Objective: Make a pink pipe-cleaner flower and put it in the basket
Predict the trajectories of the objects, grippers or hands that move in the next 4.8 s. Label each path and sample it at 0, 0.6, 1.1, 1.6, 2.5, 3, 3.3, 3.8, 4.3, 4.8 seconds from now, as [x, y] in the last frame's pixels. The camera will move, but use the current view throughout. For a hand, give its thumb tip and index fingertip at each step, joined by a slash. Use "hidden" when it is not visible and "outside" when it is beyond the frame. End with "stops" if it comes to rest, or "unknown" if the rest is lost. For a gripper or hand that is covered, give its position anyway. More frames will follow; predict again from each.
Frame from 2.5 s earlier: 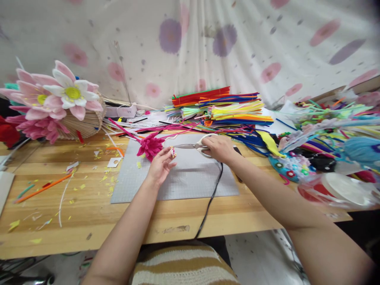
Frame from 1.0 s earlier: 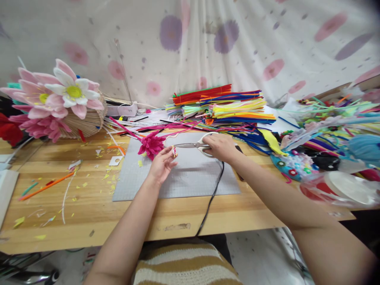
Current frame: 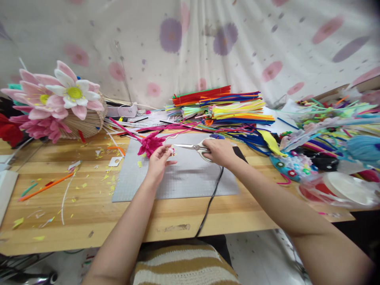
white-handled scissors: [196, 147] [194, 150] [191, 144] [191, 144] [191, 139] stops
right hand: [205, 151]/[205, 148] [199, 155]/[200, 152] [188, 151]/[191, 149] [191, 148]/[196, 146] [168, 155]/[171, 145] [171, 153]/[174, 145] [171, 155]/[173, 145] [173, 157]/[173, 144] [175, 149]/[177, 142] [171, 152]/[175, 146]

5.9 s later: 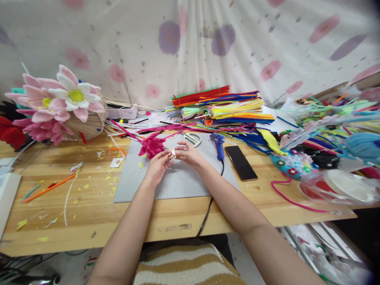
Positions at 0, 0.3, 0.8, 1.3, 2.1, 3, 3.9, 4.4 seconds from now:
blue hot glue gun: [219, 143] [219, 143] [219, 143] [219, 143] [219, 139] [198, 141] [208, 142] [204, 149]
small pink-and-white flower centre: [173, 154] [173, 154] [172, 155] [175, 155] [176, 150] [185, 154] [178, 149] [180, 147]
left hand: [171, 154]/[169, 151] [173, 154]/[170, 151] [173, 154]/[169, 153] [175, 154]/[172, 153] [177, 149]/[173, 149] [184, 152]/[185, 152] [178, 149]/[176, 148] [179, 147]/[177, 146]
right hand: [175, 153]/[179, 144] [174, 153]/[178, 146] [173, 154]/[177, 148] [183, 154]/[185, 150] [212, 142]/[214, 143] [187, 151]/[190, 147] [200, 147]/[202, 151] [198, 153]/[201, 156]

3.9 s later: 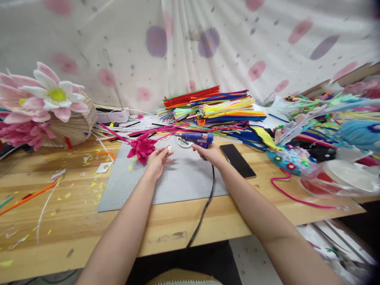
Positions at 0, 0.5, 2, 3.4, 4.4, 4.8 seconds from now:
blue hot glue gun: [199, 140] [196, 148] stops
right hand: [191, 145]/[195, 150] [190, 152]/[194, 156] stops

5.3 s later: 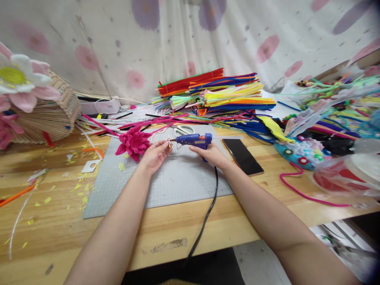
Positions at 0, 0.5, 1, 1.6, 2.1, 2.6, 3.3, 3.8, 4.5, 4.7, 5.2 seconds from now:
blue hot glue gun: [197, 140] [196, 142] [196, 141] [196, 141] [196, 142] [196, 141] [196, 141] [196, 140] [216, 131] [214, 134] [215, 136]
right hand: [189, 148]/[193, 149] [188, 148]/[192, 149] [189, 148]/[193, 149] [189, 148]/[193, 150] [189, 149]/[191, 149] [189, 148]/[191, 148] [189, 148]/[192, 149] [189, 148]/[194, 151] [206, 134]/[211, 135] [207, 137]/[214, 138] [208, 146]/[217, 142]

